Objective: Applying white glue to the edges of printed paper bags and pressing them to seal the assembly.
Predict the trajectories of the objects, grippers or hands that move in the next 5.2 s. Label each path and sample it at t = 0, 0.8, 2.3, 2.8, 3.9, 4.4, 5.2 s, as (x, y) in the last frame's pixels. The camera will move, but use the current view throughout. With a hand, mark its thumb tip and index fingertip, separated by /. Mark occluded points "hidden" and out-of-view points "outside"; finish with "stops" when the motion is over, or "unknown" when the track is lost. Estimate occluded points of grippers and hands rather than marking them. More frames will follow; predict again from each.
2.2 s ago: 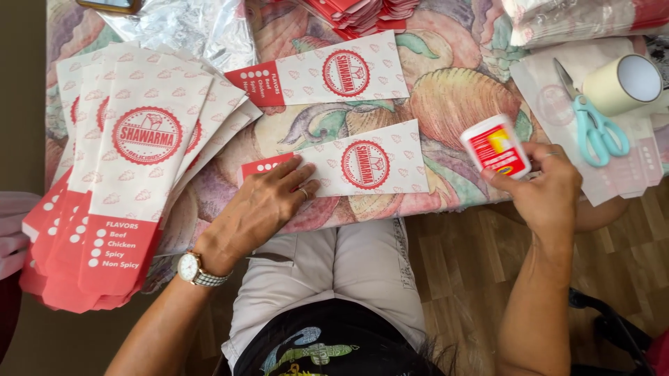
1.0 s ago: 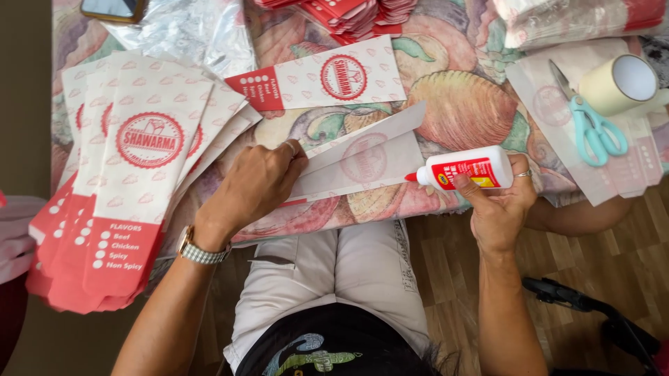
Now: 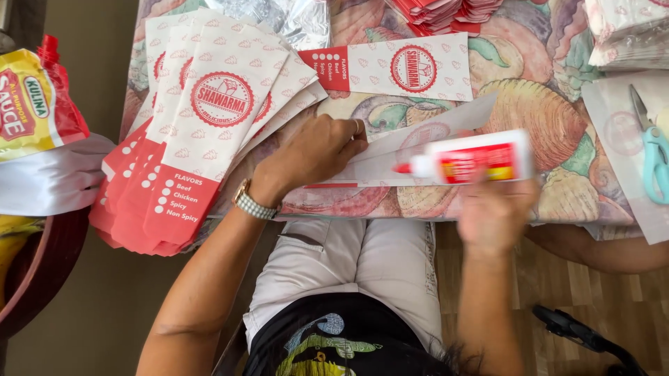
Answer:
white glue bottle with red cap: (473, 161) (548, 164) (548, 164) (548, 164) (548, 164) (536, 174) (563, 163)
red and white shawarma paper bag: (402, 155) (391, 156) (393, 158) (306, 156) (201, 125) stops
red and white shawarma paper bag: (387, 69) (387, 69) (387, 69) (392, 63) (401, 137) (402, 139) (412, 144)
left hand: (362, 144)/(357, 147) (370, 181)/(377, 177) (376, 219)/(380, 176) (258, 171)/(221, 130) (396, 171)/(412, 137) (394, 158)/(392, 151) (390, 129)/(385, 128)
right hand: (471, 160)/(506, 140) (439, 183)/(434, 177) (496, 149)/(482, 129) (416, 99)/(421, 85) (463, 165)/(457, 153) (532, 182)/(556, 159) (546, 164)/(585, 158)

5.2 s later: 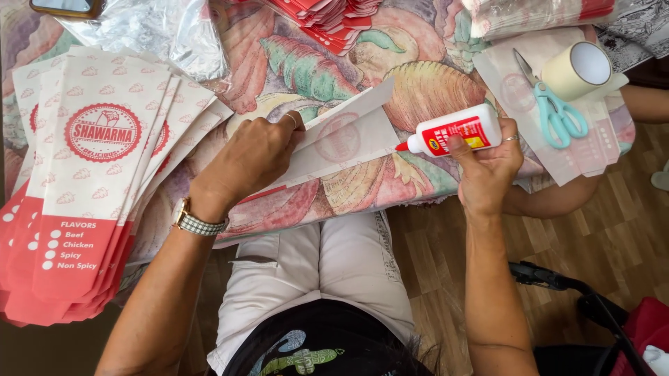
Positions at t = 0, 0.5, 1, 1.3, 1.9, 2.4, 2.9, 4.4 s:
white glue bottle with red cap: (455, 134) (383, 150) (277, 175) (417, 128) (444, 142) stops
red and white shawarma paper bag: (324, 144) (311, 147) (312, 143) (312, 149) (303, 153) (302, 151) (299, 145) (301, 143)
left hand: (293, 135)/(291, 135) (297, 134)/(296, 136) (292, 124)/(296, 131) (283, 139)/(288, 144) (302, 172)/(313, 158) (322, 195)/(309, 155) (287, 196)/(237, 162) (288, 169)/(290, 171)
right hand: (448, 136)/(478, 124) (378, 157)/(405, 144) (270, 187)/(289, 161) (425, 120)/(450, 104) (378, 152)/(374, 147) (361, 156)/(359, 153) (338, 155)/(359, 155) (346, 154)/(344, 149)

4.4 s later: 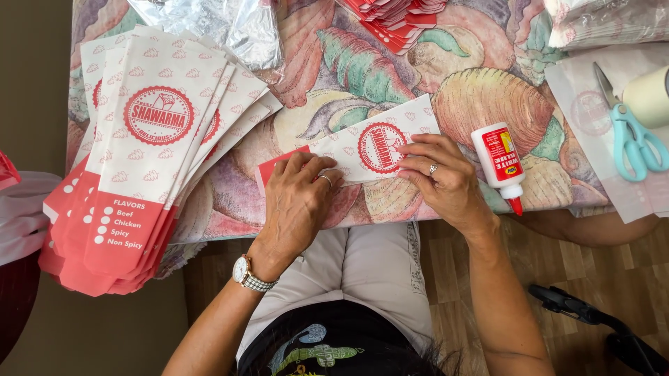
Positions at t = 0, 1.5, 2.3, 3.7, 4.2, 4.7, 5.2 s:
red and white shawarma paper bag: (146, 151) (146, 151) hidden hidden hidden hidden (299, 133)
red and white shawarma paper bag: (353, 153) (334, 211) outside hidden hidden hidden hidden
stack of shawarma paper bags: (146, 157) (146, 157) (139, 152) (104, 185) (74, 113) (122, 156) (168, 153)
left hand: (335, 177)/(337, 179) (315, 236)/(325, 203) (99, 182)/(55, 149) (134, 240)/(61, 179) (80, 150)/(68, 112) (122, 178)/(108, 137) (322, 141)/(294, 106)
right hand: (398, 168)/(396, 163) (374, 248)/(356, 175) (331, 204)/(328, 180) (235, 287)/(226, 207) (372, 187)/(365, 166) (380, 190)/(375, 171) (355, 198)/(348, 184)

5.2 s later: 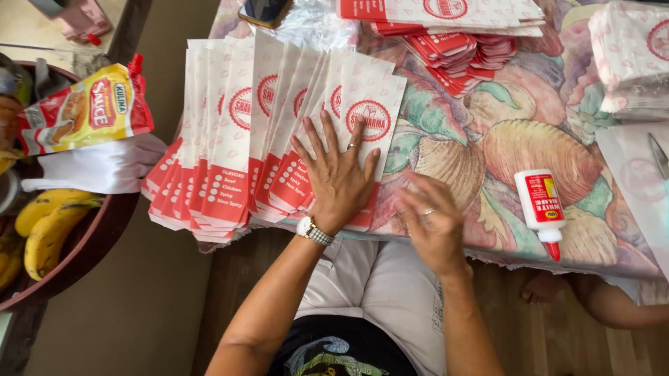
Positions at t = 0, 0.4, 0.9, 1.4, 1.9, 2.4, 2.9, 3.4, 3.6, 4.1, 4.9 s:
red and white shawarma paper bag: (361, 141) (399, 144) (402, 149) (400, 150) (400, 150) (400, 151) (454, 166) (490, 166) stops
red and white shawarma paper bag: hidden (347, 124) (348, 130) (348, 130) (348, 130) (348, 130) (393, 148) (410, 152) stops
left hand: (378, 151)/(361, 119) (341, 164)/(347, 152) (396, 231)/(393, 224) (395, 219)/(393, 218) (406, 222)/(392, 217) (388, 223)/(396, 220) (379, 218)/(403, 200) (406, 220)/(415, 214) (403, 235)/(402, 231) (402, 231)/(401, 230) (393, 232)/(407, 209)
right hand: (399, 201)/(395, 188) (403, 212)/(400, 195) (401, 234)/(406, 222) (406, 221)/(414, 223) (405, 222)/(409, 218) (396, 218)/(395, 205) (485, 240)/(487, 223) (484, 228)/(489, 218) (413, 236)/(418, 225) (412, 230)/(417, 231) (408, 230)/(423, 223)

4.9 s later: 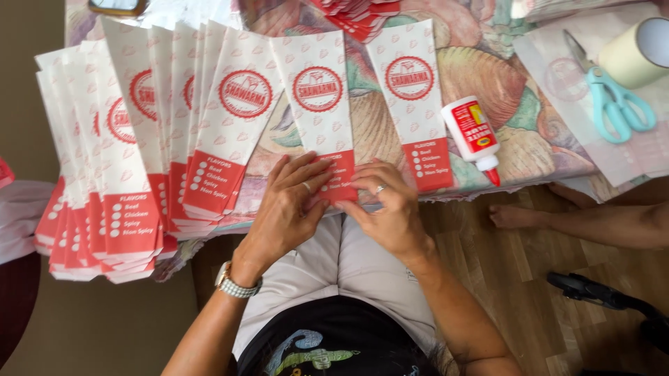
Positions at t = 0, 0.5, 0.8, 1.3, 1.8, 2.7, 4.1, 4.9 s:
white glue bottle with red cap: (471, 134) (477, 129) (530, 124) (548, 126) stops
red and white shawarma paper bag: (413, 106) (413, 106) (413, 106) (434, 98) (499, 91) stops
red and white shawarma paper bag: (322, 117) (344, 118) (363, 114) (380, 111) (445, 95) (451, 97) (446, 99) (446, 99)
red and white shawarma paper bag: (232, 123) (232, 123) (232, 123) (232, 123) (232, 123) (232, 123) (440, 158) (393, 121)
small bunch of shawarma paper bags: hidden hidden hidden hidden hidden hidden (302, 95) (288, 121)
left hand: (327, 203)/(333, 176) (350, 205)/(357, 176) (370, 201)/(380, 171) (388, 198)/(397, 169) (451, 179)/(460, 151) (285, 159)/(300, 137) (313, 94)/(308, 60) (392, 160)/(386, 138)
right hand: (337, 198)/(349, 186) (470, 149)/(496, 133) (522, 141)/(546, 133) (435, 170)/(435, 157) (501, 158)/(500, 140) (464, 170)/(461, 155) (523, 222)/(486, 206) (396, 217)/(412, 167)

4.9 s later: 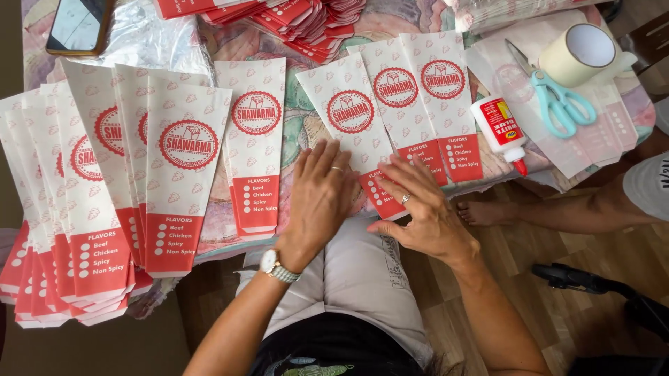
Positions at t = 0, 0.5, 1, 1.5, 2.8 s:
red and white shawarma paper bag: (359, 136) (355, 136) (345, 122) (354, 120) (360, 122)
left hand: (357, 174)/(350, 153) (345, 127)/(326, 102) (356, 123)/(341, 89) (393, 207)/(389, 192) (385, 201)/(380, 204)
right hand: (367, 229)/(375, 179) (395, 197)/(370, 185) (348, 232)/(368, 164) (389, 215)/(391, 185) (396, 197)/(396, 196)

